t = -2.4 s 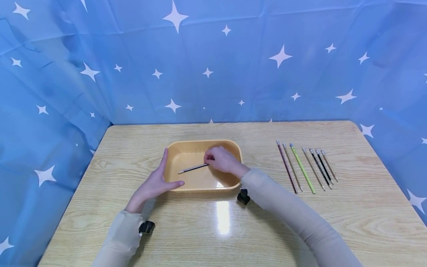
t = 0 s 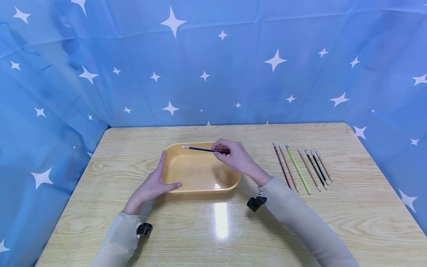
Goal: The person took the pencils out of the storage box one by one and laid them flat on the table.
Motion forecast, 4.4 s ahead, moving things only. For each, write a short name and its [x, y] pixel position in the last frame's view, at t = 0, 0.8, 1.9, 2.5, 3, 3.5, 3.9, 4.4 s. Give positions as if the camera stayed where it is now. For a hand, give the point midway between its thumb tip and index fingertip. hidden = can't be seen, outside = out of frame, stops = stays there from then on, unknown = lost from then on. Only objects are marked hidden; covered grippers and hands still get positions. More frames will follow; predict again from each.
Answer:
dark blue pencil: [209, 150] [236, 145] [261, 155] [273, 161] [274, 164] stops
right hand: [218, 152] [245, 148] [270, 159] [279, 161] [281, 162] [282, 163] [284, 163] [286, 167]

